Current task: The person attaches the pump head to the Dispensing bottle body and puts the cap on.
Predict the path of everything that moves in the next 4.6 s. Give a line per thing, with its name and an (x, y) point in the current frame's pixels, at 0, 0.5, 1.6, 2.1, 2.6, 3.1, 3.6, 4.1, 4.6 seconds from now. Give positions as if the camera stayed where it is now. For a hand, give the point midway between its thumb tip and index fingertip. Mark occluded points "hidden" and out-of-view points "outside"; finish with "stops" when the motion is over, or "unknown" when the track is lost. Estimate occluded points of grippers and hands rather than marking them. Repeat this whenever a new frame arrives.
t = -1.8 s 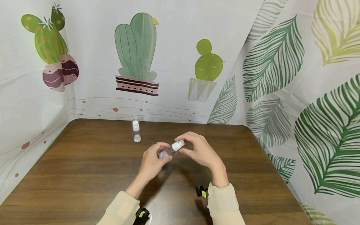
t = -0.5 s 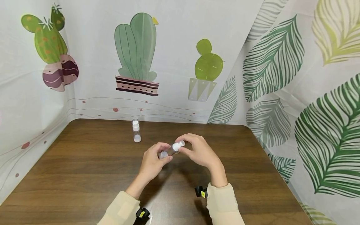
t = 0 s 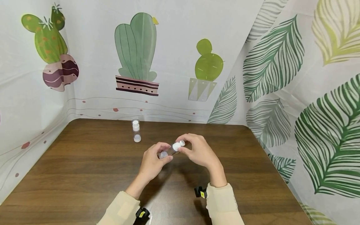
clear dispensing bottle with white pump head: (172, 150) (172, 150) (171, 149) (169, 147) (167, 145) (164, 144) stops
left hand: (172, 153) (172, 153) (172, 152) (170, 150) (168, 148) (165, 146) stops
right hand: (178, 147) (178, 147) (178, 145) (182, 141) (183, 140) (182, 141) (182, 142) (179, 141) (177, 145)

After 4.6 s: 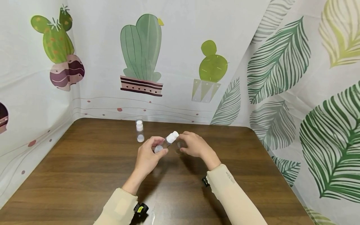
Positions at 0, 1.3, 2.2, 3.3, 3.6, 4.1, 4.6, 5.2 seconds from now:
clear plastic cap: (180, 148) (181, 147) (187, 140) (190, 134) (189, 134) (188, 135) (186, 136) (186, 137)
right hand: (180, 145) (181, 147) (186, 139) (191, 133) (190, 133) (189, 133) (188, 135) (186, 136)

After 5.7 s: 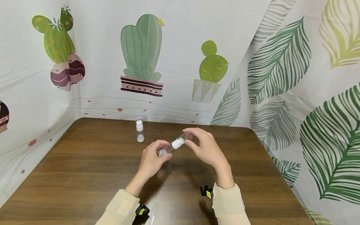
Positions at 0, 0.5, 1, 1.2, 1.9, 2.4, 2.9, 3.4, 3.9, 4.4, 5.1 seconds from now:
clear dispensing bottle with white pump head: (170, 148) (170, 148) (171, 148) (171, 148) (171, 148) (171, 148) (170, 149) (171, 149) (171, 150) (173, 150) (171, 139)
clear plastic cap: (184, 138) (183, 139) (182, 140) (181, 140) (179, 142) (179, 142) (179, 143) (179, 144) (180, 144) (180, 144) (176, 132)
left hand: (171, 150) (171, 150) (171, 150) (171, 150) (172, 150) (172, 150) (172, 151) (173, 152) (173, 152) (175, 153) (173, 142)
right hand: (185, 137) (183, 138) (181, 140) (181, 140) (180, 142) (181, 142) (180, 143) (181, 144) (181, 144) (181, 142) (192, 139)

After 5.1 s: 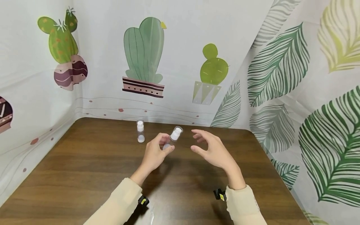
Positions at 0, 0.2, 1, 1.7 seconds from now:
clear dispensing bottle with white pump head: (172, 140) (172, 137) (169, 131) hidden
clear plastic cap: (177, 133) (177, 130) (170, 126) hidden
left hand: (173, 143) (173, 139) (170, 134) unknown
right hand: (193, 140) (194, 140) (197, 146) unknown

